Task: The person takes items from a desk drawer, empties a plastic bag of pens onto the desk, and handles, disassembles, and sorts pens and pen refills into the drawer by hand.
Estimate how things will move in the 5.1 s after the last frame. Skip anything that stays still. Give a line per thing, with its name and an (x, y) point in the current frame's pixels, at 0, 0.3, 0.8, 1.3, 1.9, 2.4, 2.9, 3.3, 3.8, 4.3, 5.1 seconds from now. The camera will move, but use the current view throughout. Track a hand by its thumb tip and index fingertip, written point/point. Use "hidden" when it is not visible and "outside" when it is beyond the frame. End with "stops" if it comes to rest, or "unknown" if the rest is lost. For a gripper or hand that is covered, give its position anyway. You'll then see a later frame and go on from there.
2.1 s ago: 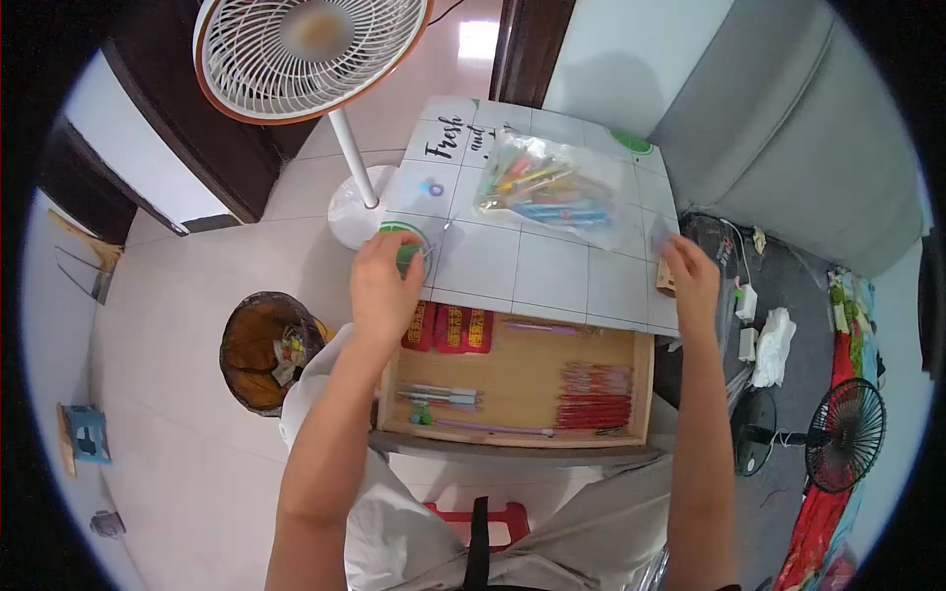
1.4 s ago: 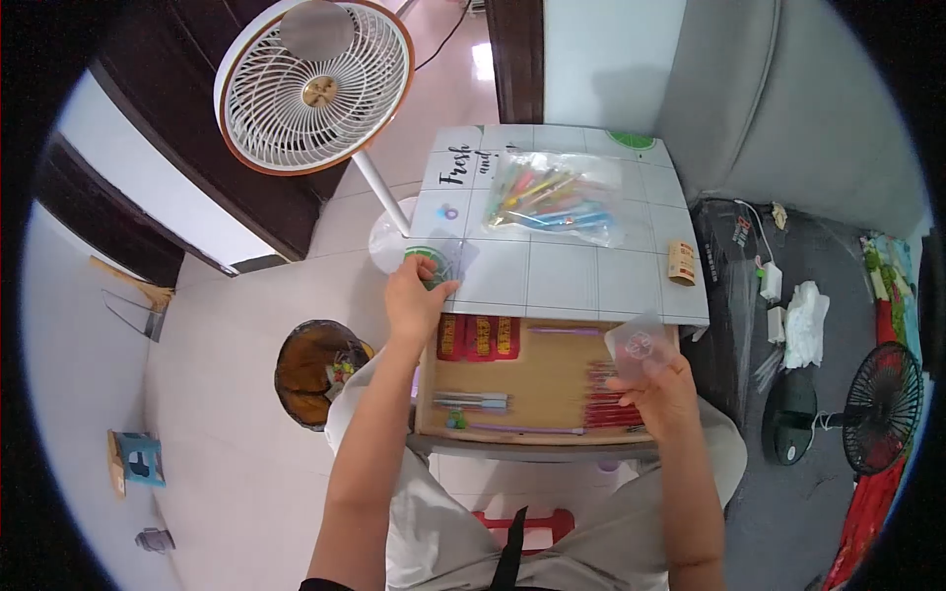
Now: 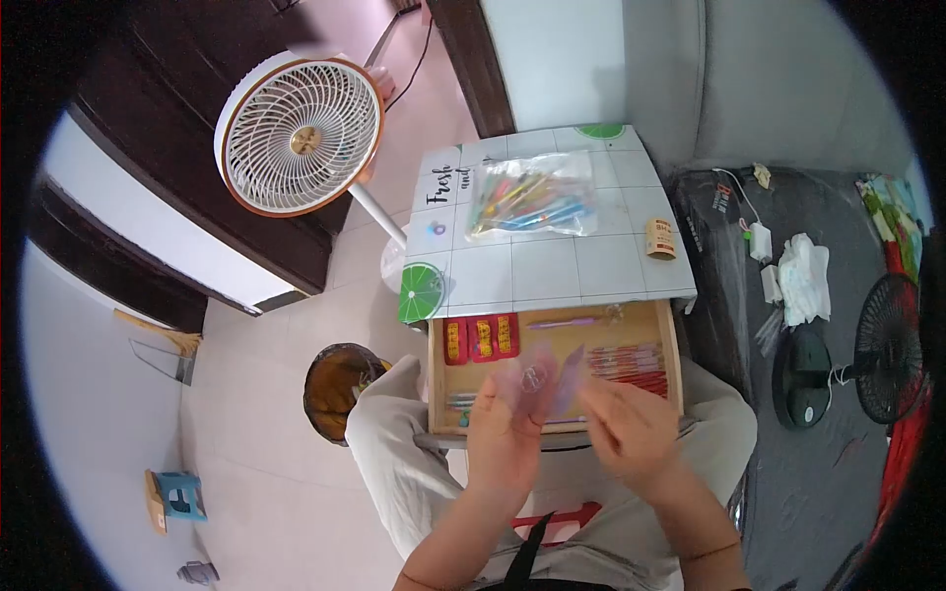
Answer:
clear square adhesive hook: (531, 380) (542, 386) (529, 383) (528, 378) (550, 382) (564, 394) (560, 389) (549, 397) (543, 390) (581, 356) (626, 313)
clear square adhesive hook: (569, 380) (559, 385) (592, 386) (611, 366) (570, 383) (576, 396) (571, 390) (557, 396) (548, 388) (572, 361) (605, 320)
left hand: (505, 374)/(521, 357) (538, 381)/(544, 376) (559, 389)/(529, 368) (530, 372)/(532, 363) (558, 373)/(532, 331) (553, 385)/(557, 362) (563, 397)/(555, 362) (551, 395)/(551, 361) (520, 376)/(539, 372) (505, 390)/(514, 387) (441, 298)/(417, 278)
right hand: (587, 415)/(581, 382) (582, 416)/(573, 383) (610, 388)/(606, 373) (615, 378)/(611, 335) (580, 409)/(574, 354) (571, 436)/(575, 356) (567, 431)/(566, 354) (549, 431)/(546, 361) (560, 399)/(556, 375) (640, 329)/(643, 324) (669, 330)/(670, 326)

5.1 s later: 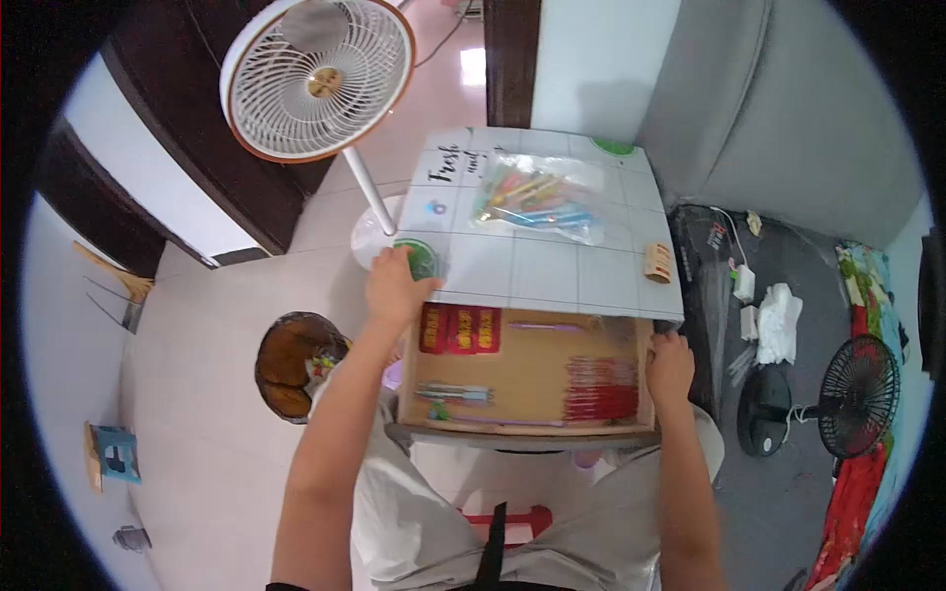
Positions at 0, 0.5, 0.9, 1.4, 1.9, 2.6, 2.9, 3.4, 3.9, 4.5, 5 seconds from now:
clear square adhesive hook: (615, 327) (620, 330) (624, 334) (607, 350) (633, 400) (641, 407) (636, 408) (604, 424) (564, 420) (537, 407) (522, 420)
clear square adhesive hook: (609, 327) (609, 327) (609, 327) (609, 327) (609, 327) (609, 327) (609, 327) (609, 327) (609, 327) (624, 329) (627, 346)
clear square adhesive hook: (423, 262) (424, 259) (423, 260) (483, 322) (542, 403) (560, 424) (554, 426) (544, 416) (553, 421) (537, 407) (522, 420)
left hand: (434, 281)/(411, 255) (439, 283)/(416, 263) (439, 281)/(416, 262) (498, 333)/(491, 318) (540, 407)/(546, 381) (548, 420)/(537, 423) (543, 419)/(543, 407) (533, 422)/(538, 405) (559, 422)/(567, 402) (516, 406)/(520, 397) (501, 407)/(507, 401)
right hand: (653, 350)/(655, 346) (624, 338)/(624, 339) (636, 331)/(638, 324) (618, 346)/(614, 339) (643, 403)/(637, 376) (653, 415)/(647, 409) (650, 421)/(644, 410) (621, 440)/(614, 426) (584, 425)/(583, 408) (616, 339)/(621, 328) (629, 356)/(635, 352)

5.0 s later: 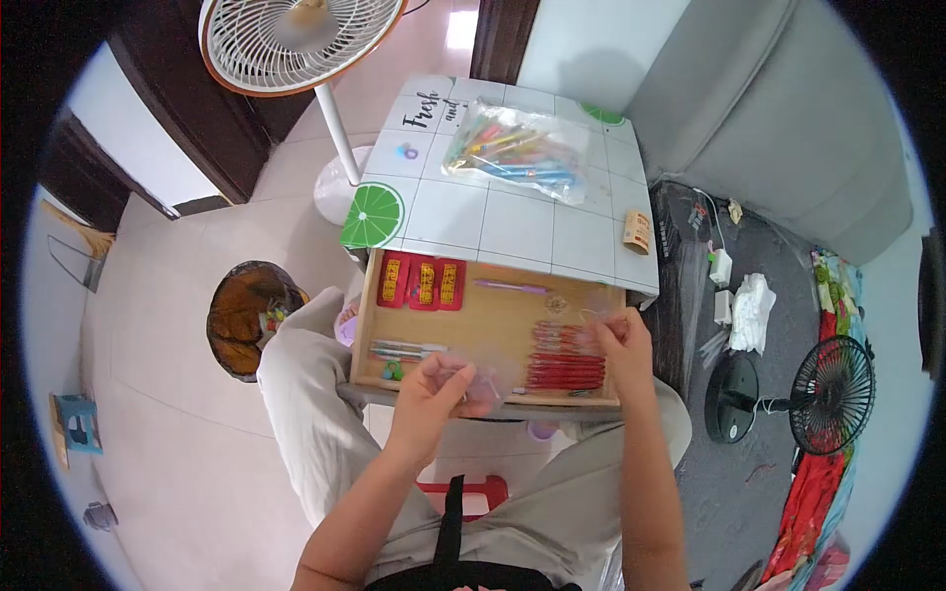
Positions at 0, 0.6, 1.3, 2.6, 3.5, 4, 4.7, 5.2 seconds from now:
clear square adhesive hook: (488, 384) (550, 417) (545, 383) (504, 379) (515, 368) (557, 386) (546, 386) (545, 391)
clear square adhesive hook: (603, 313) (605, 391) (562, 378) (561, 388) (591, 363) (583, 382) (564, 385) (552, 392)
clear square adhesive hook: (488, 384) (550, 417) (545, 383) (504, 379) (515, 368) (557, 386) (546, 386) (545, 391)
left hand: (465, 368)/(471, 362) (522, 401)/(523, 391) (528, 371)/(520, 369) (486, 353)/(495, 351) (509, 369)/(502, 361) (544, 387)/(538, 390) (515, 361)/(518, 363) (539, 363)/(530, 351)
right hand: (603, 324)/(608, 321) (614, 382)/(612, 378) (577, 369)/(564, 365) (573, 387)/(566, 382) (603, 375)/(595, 367) (586, 394)/(581, 373) (578, 395)/(570, 374) (560, 388)/(549, 377)

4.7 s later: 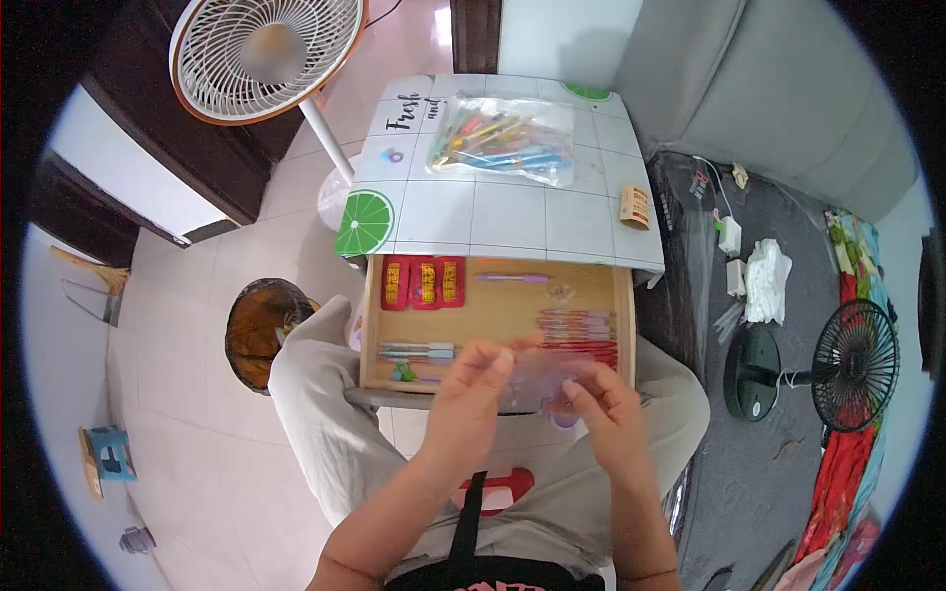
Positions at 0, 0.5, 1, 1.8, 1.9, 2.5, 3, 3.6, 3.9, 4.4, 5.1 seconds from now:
clear square adhesive hook: (532, 378) (540, 385) (576, 310) hidden hidden hidden (582, 277) stops
clear square adhesive hook: (550, 377) (546, 386) (579, 310) hidden hidden hidden (582, 277) stops
clear square adhesive hook: (532, 378) (540, 385) (576, 310) hidden hidden hidden (582, 277) stops
clear plastic bag: (503, 140) (503, 140) (503, 140) (503, 140) (503, 140) (503, 140) (503, 140) (495, 137) (497, 154) (511, 152) (507, 170)
bunch of colorful pens: (497, 145) (497, 145) (497, 145) (497, 145) (497, 145) (497, 145) (497, 145) (489, 143) (487, 162) (493, 158) (493, 176)
left hand: (501, 355)/(505, 357) (533, 354)/(524, 342) (536, 319)/(533, 312) (501, 349)/(496, 335) (499, 349)/(495, 334) (554, 370)/(556, 333) (575, 378)/(567, 349) (486, 335)/(489, 312) (437, 271)/(435, 253) (443, 133)/(436, 125) (448, 128)/(444, 135)
right hand: (575, 384)/(566, 363) (560, 378)/(549, 367) (582, 312)/(586, 295) (583, 279)/(603, 275) (586, 280)/(606, 272) (592, 303)/(591, 279) (592, 276)/(593, 273) (553, 163)/(567, 157) (529, 214)/(534, 214) (520, 190)/(519, 140) (477, 190)/(481, 138)

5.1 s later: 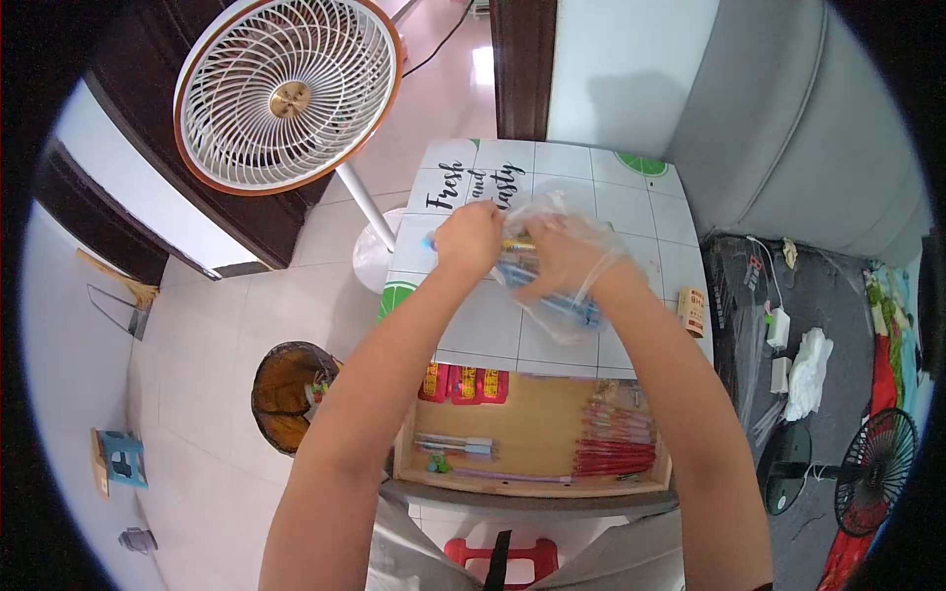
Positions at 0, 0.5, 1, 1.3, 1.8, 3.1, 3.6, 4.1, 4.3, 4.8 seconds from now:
clear plastic bag: (559, 266) (566, 258) (560, 252) (496, 213) (407, 167) (529, 167) (497, 212) (530, 343) (530, 361) (592, 497)
bunch of colorful pens: (544, 275) (558, 278) (588, 286) (594, 289) (579, 296) (556, 303) (553, 303) (555, 290) stops
yellow pen: hidden hidden hidden (546, 249) (523, 278) (525, 272) (533, 289) hidden hidden hidden
left hand: (496, 217)/(492, 223) (494, 210)/(486, 216) (487, 199)/(482, 206) (418, 169)/(415, 179) (354, 213)/(349, 215) (469, 201)/(466, 204) (417, 276)/(418, 280) (410, 417)/(415, 415) (404, 432)/(407, 431) (436, 520)/(440, 511)
right hand: (529, 300)/(534, 231) (551, 304)/(544, 239) (565, 307)/(554, 249) (584, 298)/(570, 250) (578, 312)/(552, 262) (546, 351)/(528, 311) (552, 360)/(535, 328) (560, 360)/(582, 318) (591, 369)/(601, 338) (585, 574)/(572, 548)

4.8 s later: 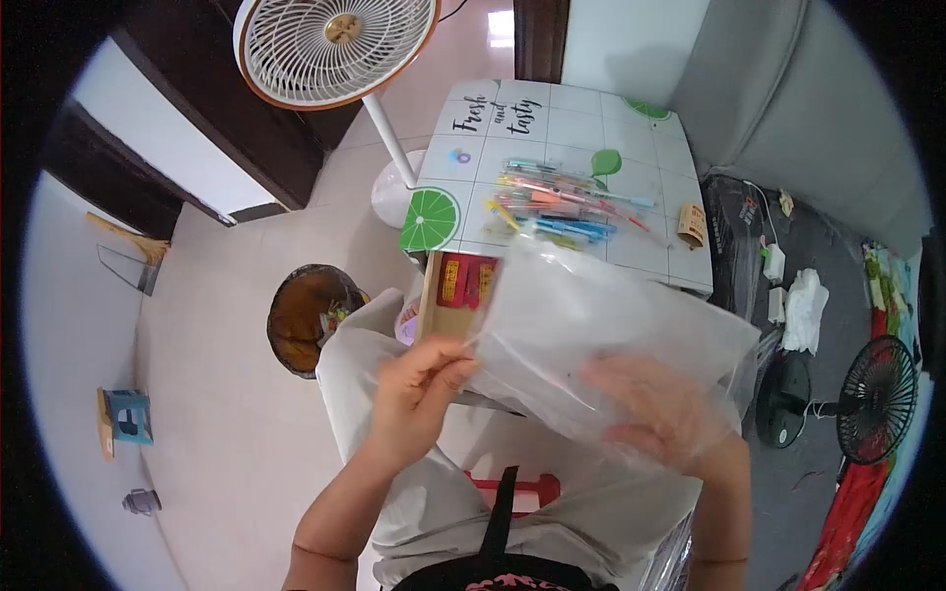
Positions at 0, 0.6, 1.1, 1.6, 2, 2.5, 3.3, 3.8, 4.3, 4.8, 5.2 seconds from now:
clear plastic bag: (609, 347) (604, 373) (538, 357) (478, 363) (485, 414) (452, 441) (317, 328) (325, 318) (322, 330) stops
small pink pen cap: hidden (574, 420) (622, 420) (682, 417) (608, 416) hidden hidden hidden hidden hidden hidden
left hand: (462, 363)/(467, 353) (480, 378)/(486, 371) (410, 349)/(416, 345) (357, 353)/(361, 352) (370, 360)/(378, 359) (346, 371)/(354, 364) (291, 349)/(276, 337) (339, 339)/(335, 329) (357, 285)/(352, 277) (460, 335)/(466, 318) (454, 332)/(457, 326)
right hand: (607, 426)/(595, 388) (576, 427)/(582, 415) (627, 411)/(630, 401) (681, 419)/(679, 388) (616, 446)/(623, 431) (566, 454)/(558, 412) (586, 382)/(580, 374) (549, 353)/(542, 343) (569, 315)/(567, 303) (581, 303)/(578, 285) (592, 312)/(589, 298)

